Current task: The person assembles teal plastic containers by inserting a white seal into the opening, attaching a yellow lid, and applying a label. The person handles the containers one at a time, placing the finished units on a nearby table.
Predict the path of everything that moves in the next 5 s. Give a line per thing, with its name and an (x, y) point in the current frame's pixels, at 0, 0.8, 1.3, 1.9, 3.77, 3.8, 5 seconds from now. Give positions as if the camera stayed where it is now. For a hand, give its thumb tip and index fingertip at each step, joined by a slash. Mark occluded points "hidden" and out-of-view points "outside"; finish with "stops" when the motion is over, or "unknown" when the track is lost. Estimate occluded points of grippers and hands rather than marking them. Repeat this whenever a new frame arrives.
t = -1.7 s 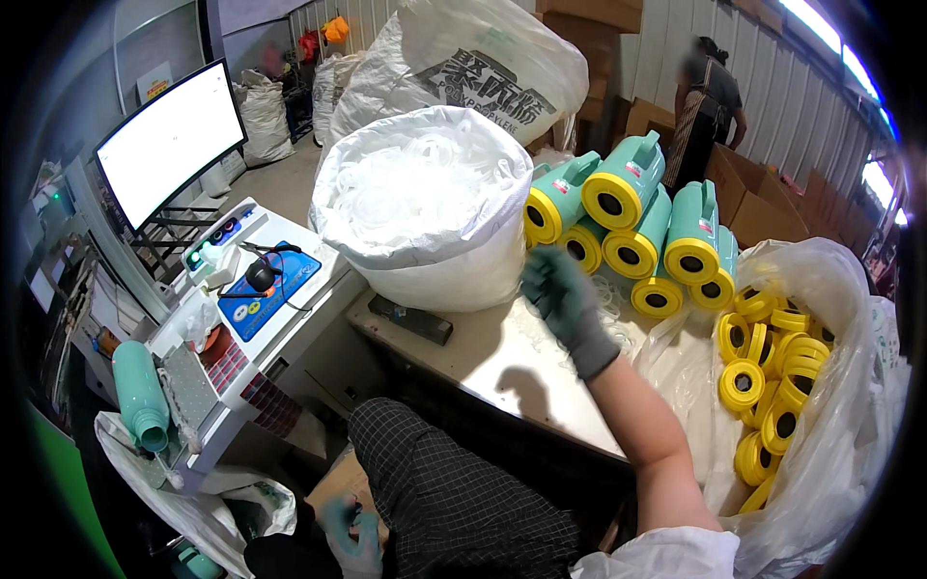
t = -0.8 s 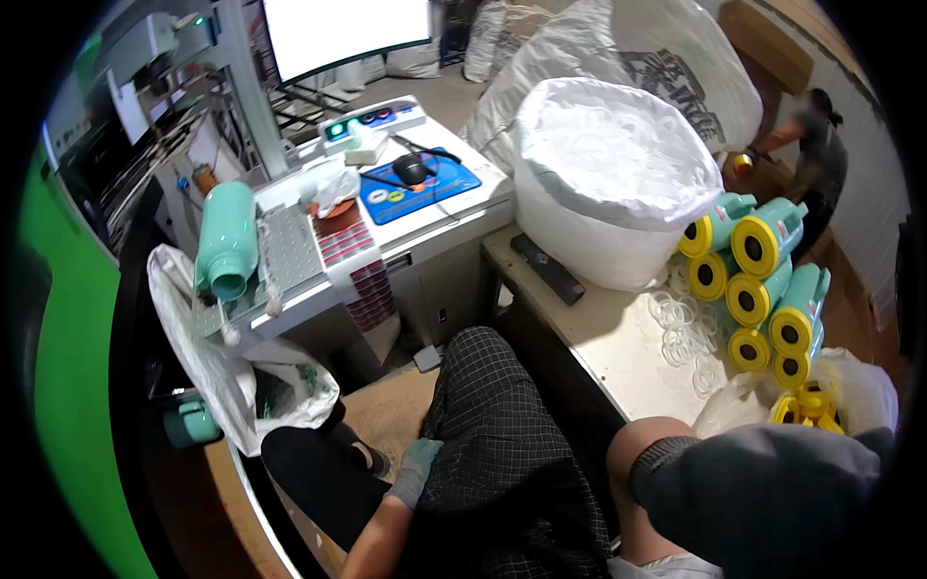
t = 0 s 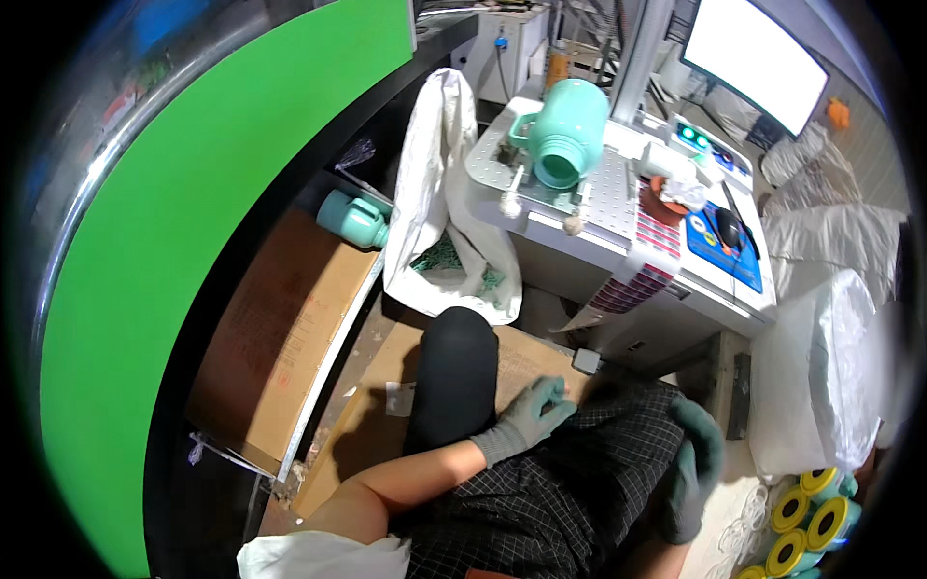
teal plastic container with handle: (353, 220) (355, 222) (318, 272) (599, 446) (589, 456) (597, 461) (630, 462)
left hand: (567, 407)/(561, 391) (381, 220)/(368, 212) (337, 267)/(318, 254) (565, 445)/(584, 398) (550, 480)/(603, 432) (557, 480)/(611, 438) (590, 494)/(623, 472)
right hand: (684, 453)/(691, 420) (663, 417)/(683, 395) (644, 418)/(661, 395) (611, 483)/(562, 488) (665, 479)/(662, 479) (674, 490)/(675, 488) (640, 461)/(642, 434)

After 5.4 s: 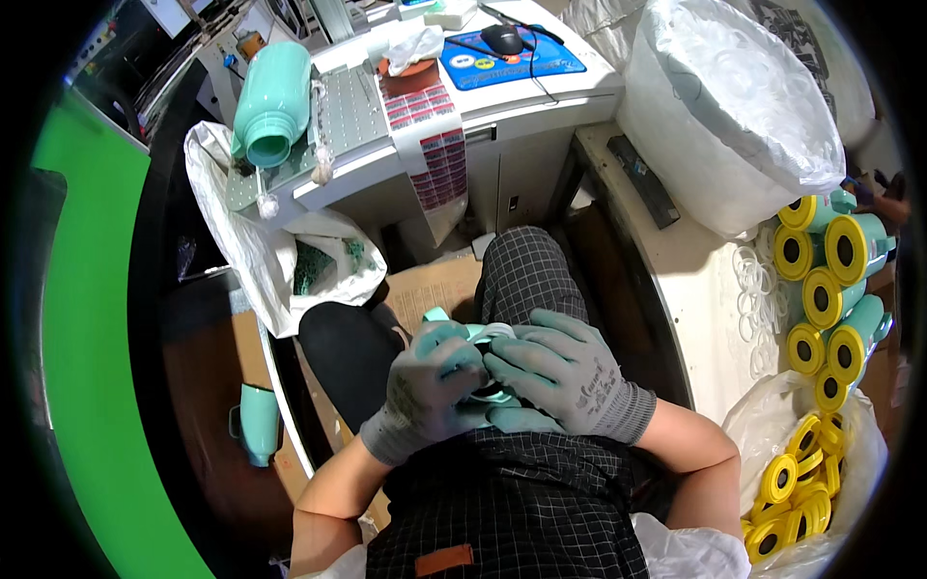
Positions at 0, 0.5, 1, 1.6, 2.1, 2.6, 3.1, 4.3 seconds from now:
teal plastic container with handle: (478, 369) (464, 366) (473, 371) (523, 385) (623, 280) (602, 285) (590, 292) (594, 282)
strip of red labels: (432, 148) (432, 148) (432, 148) (432, 148) (432, 148) (437, 146) (428, 148) (408, 163)
left hand: (499, 402)/(481, 375) (473, 395)/(475, 351) (447, 365)/(458, 337) (498, 365)/(480, 314) (418, 207)/(410, 197) (429, 203)/(408, 178) (414, 214)/(405, 205) (344, 217)/(303, 188)
right hand: (501, 415)/(497, 364) (468, 419)/(482, 382) (468, 413)/(479, 389) (548, 415)/(574, 387) (685, 363)/(677, 322) (610, 384)/(668, 328) (589, 389)/(652, 331) (611, 378)/(665, 319)

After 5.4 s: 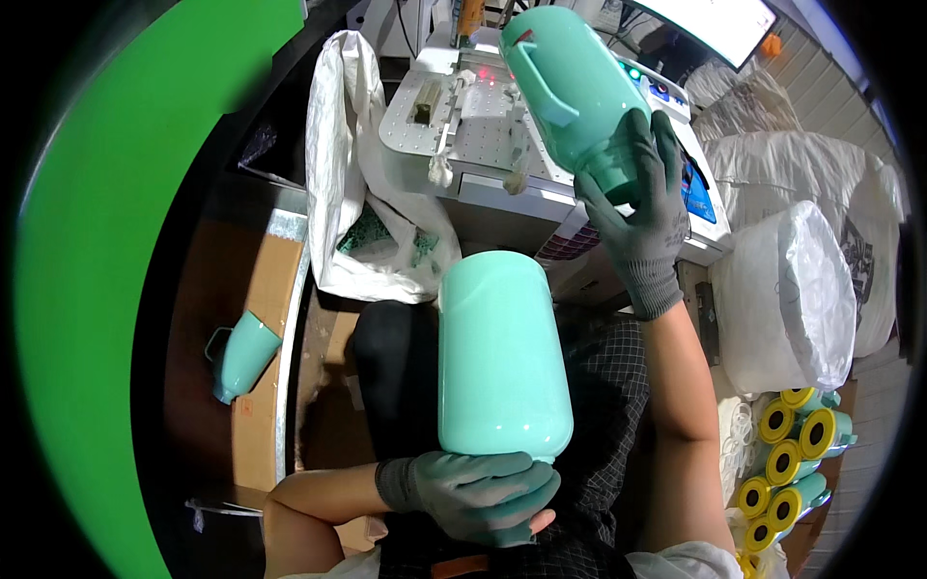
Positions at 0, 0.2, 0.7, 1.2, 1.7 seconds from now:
teal plastic container with handle: (577, 98) (582, 100) (493, 75) stops
teal plastic container with handle: (503, 369) (519, 389) (534, 445) (525, 445) (558, 443)
left hand: (541, 509)/(540, 501) (545, 508)/(559, 501) (541, 481)/(558, 468) (555, 479)/(554, 438) (564, 453)/(550, 386)
right hand: (584, 178)/(632, 112) (581, 189)/(628, 121) (469, 139)/(470, 83) (517, 278)/(538, 219) (521, 472)/(568, 381)

